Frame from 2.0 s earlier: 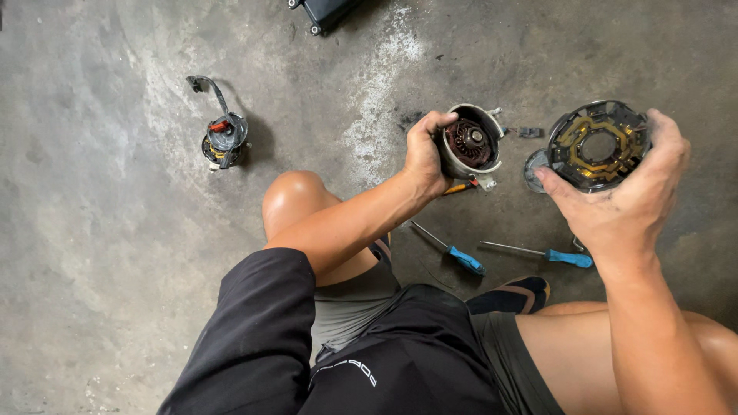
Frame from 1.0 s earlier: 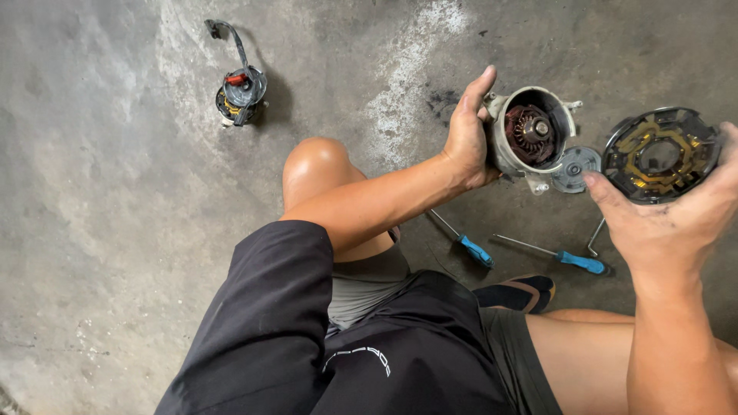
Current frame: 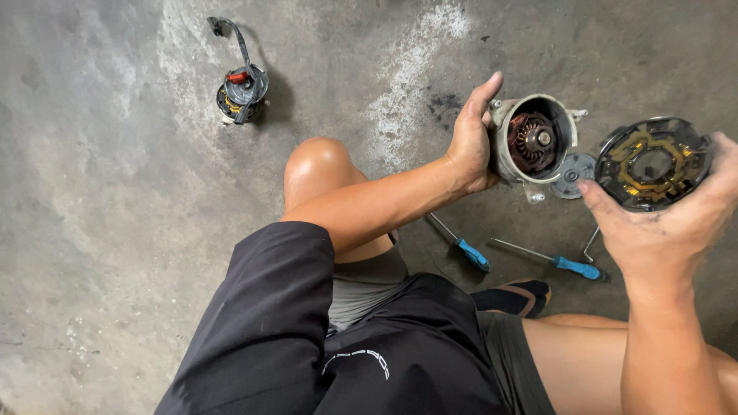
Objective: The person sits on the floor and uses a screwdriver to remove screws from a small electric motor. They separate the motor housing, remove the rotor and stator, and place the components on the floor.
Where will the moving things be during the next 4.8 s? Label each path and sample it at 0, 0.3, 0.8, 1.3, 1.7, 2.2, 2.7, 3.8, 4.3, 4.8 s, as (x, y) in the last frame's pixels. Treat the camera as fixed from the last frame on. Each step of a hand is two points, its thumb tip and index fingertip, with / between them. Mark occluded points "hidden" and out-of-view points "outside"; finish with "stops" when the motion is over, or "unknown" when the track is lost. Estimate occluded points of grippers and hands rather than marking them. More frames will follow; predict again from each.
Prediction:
silver metal motor housing: (534, 139) (538, 143) (540, 144) (539, 140) (521, 130) (544, 134) (539, 133) (503, 141) (501, 138) (505, 135)
black and brass brush holder plate: (653, 164) (649, 164) (650, 163) (649, 160) (670, 156) (646, 163) (628, 169) (599, 168) stops
copper-wound rotor: (534, 139) (536, 144) (537, 145) (535, 141) (519, 130) (547, 134) (538, 134) (503, 141) (501, 138) (505, 135)
left hand: (494, 77)/(536, 104) (492, 78)/(544, 101) (484, 76)/(548, 101) (482, 73)/(541, 101) (467, 69)/(521, 94) (511, 76)/(528, 70) (505, 76)/(527, 80) (473, 80)/(523, 111) (471, 80)/(511, 108) (476, 72)/(522, 98)
right hand: (590, 197)/(711, 162) (586, 195)/(704, 158) (583, 192)/(706, 157) (585, 193)/(707, 157) (610, 197)/(657, 175) unknown

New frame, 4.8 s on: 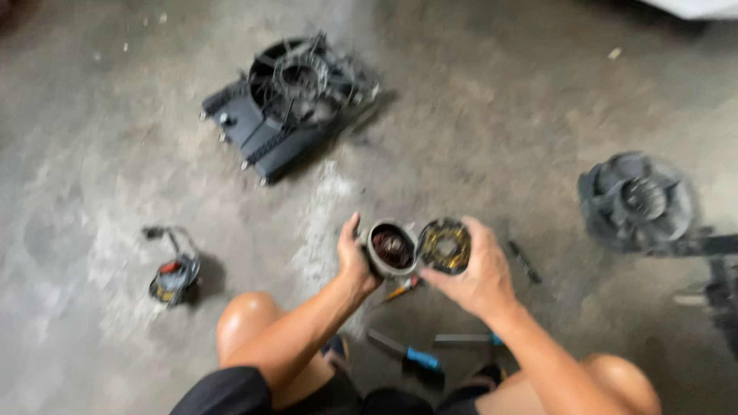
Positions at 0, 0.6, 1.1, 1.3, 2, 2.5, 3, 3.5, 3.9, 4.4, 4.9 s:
silver metal motor housing: (392, 248) (372, 249) (364, 272) (370, 272) (408, 303) (423, 294) (428, 291) (432, 293) (439, 304) (458, 303) (457, 299)
black and brass brush holder plate: (445, 247) (450, 286) (443, 310) (441, 307) hidden hidden hidden hidden hidden hidden hidden
copper-wound rotor: (392, 248) (372, 249) (365, 271) (371, 272) (416, 303) (437, 301) hidden hidden hidden hidden hidden
left hand: (354, 214)/(393, 221) (337, 220)/(371, 227) (332, 240)/(357, 248) (342, 239)/(364, 248) (408, 268)/(415, 276) (432, 333)/(429, 267) (440, 325)/(433, 266) (448, 309)/(439, 270) (450, 310)/(433, 277) (463, 342)/(437, 266) (456, 347)/(436, 259)
right hand: (424, 271)/(466, 217) (435, 304)/(464, 267) (429, 325)/(458, 297) (427, 310)/(459, 286) (410, 310)/(422, 297) (436, 308)/(439, 301) (441, 287)/(439, 289) (442, 283)/(442, 296) (450, 289)/(449, 306) (455, 295)/(446, 293) (458, 279)/(441, 276)

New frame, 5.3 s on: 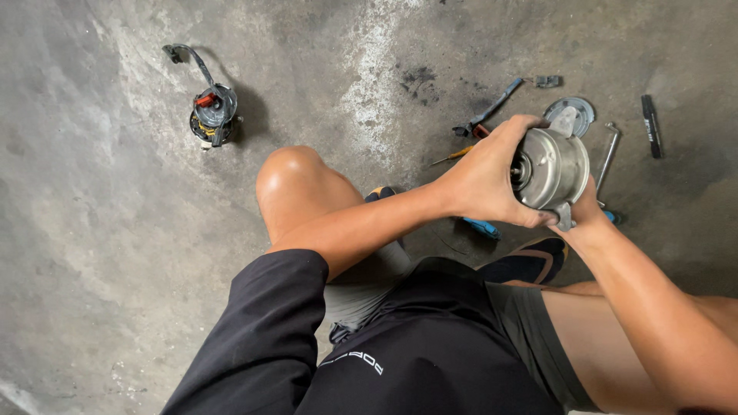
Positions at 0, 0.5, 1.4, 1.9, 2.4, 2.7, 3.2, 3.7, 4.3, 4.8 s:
silver metal motor housing: (550, 168) (547, 167) (449, 98) (433, 90) (433, 59) (442, 66) (433, 68) (442, 65) (445, 82) (441, 76)
blue and black handled screwdriver: (473, 224) (473, 224) (473, 224) (453, 216) (394, 168) (373, 147) (365, 149) (365, 151) (370, 141) (362, 131)
left hand: (547, 223)/(542, 119) (553, 217)/(527, 139) (426, 66)/(454, 72) (401, 75)/(437, 72) (386, 34)/(443, 28) (404, 41)/(444, 28) (388, 47)/(438, 28) (408, 42)/(434, 30) (412, 56)/(438, 55) (404, 56)/(434, 52)
right hand: (557, 144)/(529, 137) (551, 152)/(532, 146) (460, 202)/(478, 182) (464, 228)/(472, 206) (468, 178)/(478, 145) (452, 159)/(457, 130) (450, 161)/(451, 135) (452, 169)/(453, 143) (449, 160)/(452, 134) (445, 144)/(451, 125)

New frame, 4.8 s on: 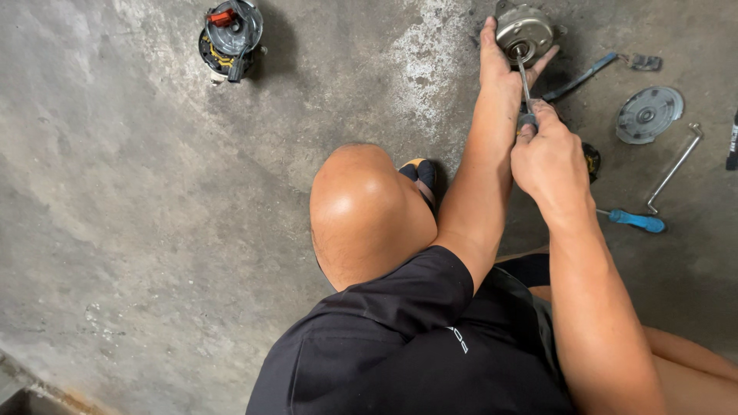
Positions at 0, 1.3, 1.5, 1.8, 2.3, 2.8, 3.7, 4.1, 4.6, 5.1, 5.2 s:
silver metal motor housing: (524, 35) (523, 39) (524, 39) (524, 40) (555, 63) (522, 108) (497, 67) outside outside outside outside
blue and black handled screwdriver: (528, 111) (520, 105) (521, 106) (519, 111) (548, 119) (559, 195) (538, 195) (525, 189) (533, 192) (491, 190) (478, 191)
left hand: outside/(520, 2) (492, 8)/(522, 8) (491, 9)/(522, 10) (493, 6)/(528, 8) (530, 29)/(556, 34) (523, 64)/(539, 82) (469, 25)/(509, 28) outside (514, 19)/outside outside outside
right hand: (529, 124)/(536, 101) (514, 125)/(524, 101) (515, 125)/(524, 102) (514, 125)/(523, 102) (538, 138)/(550, 114) (552, 211)/(569, 189) (529, 203)/(549, 189) (519, 199)/(538, 184) (525, 201)/(544, 186) (489, 207)/(504, 190) (480, 209)/(493, 188)

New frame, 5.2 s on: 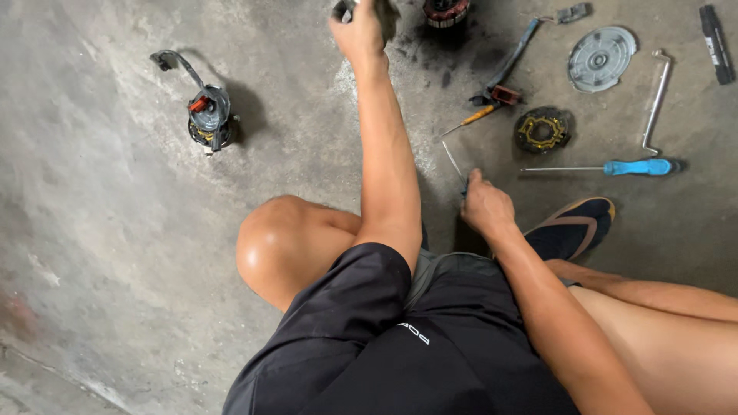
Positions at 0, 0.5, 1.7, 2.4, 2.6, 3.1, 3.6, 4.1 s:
silver metal motor housing: (363, 12) (404, 27) (452, 48) (505, 58) (494, 53) (452, 34) (471, 52) (499, 55)
black and brass brush holder plate: (541, 130) (541, 130) (542, 130) (600, 96) (586, 123) (582, 121) (578, 128) (578, 128)
round grey motor cover: (600, 59) (600, 59) (600, 59) (600, 59) (600, 59) (600, 59) (608, 53) (529, 45)
left hand: outside (355, 1)/outside (409, 22)/(451, 13) (478, 21)/(506, 21) (458, 11)/(494, 14) (404, 11)/(442, 6) (426, 18)/(465, 22) (467, 5)/(513, 14)
right hand: (470, 199)/(478, 176) (473, 187)/(474, 173) (512, 152)/(580, 109) (560, 119)/(648, 84) (552, 135)/(630, 110) (552, 126)/(639, 101) (565, 79)/(657, 21) (508, 89)/outside

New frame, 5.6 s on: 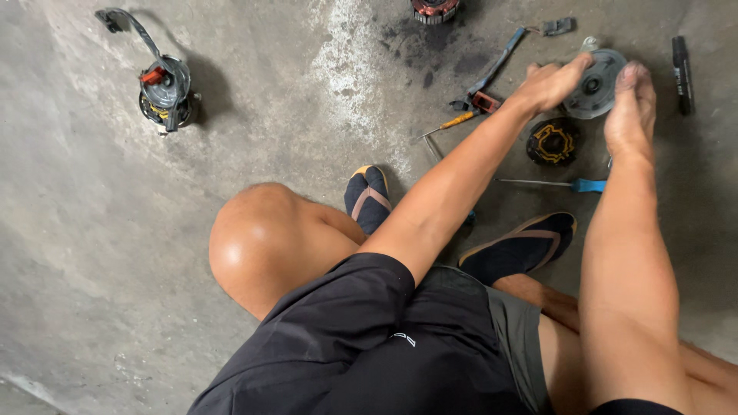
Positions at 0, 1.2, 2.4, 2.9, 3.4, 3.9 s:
copper-wound rotor: (434, 7) (440, 4) (610, 86) (607, 87) (607, 93) (665, 83)
left hand: (606, 44)/(585, 65) (442, 41)/outside (594, 118)/(622, 47) (581, 122)/(628, 50) (581, 124)/(635, 55) (686, 97)/(650, 85)
right hand: (629, 63)/(635, 62) (543, 133)/(606, 131) (595, 151)/(610, 147) (579, 154)/(597, 147) (579, 135)/(650, 110) (633, 129)/(692, 69)

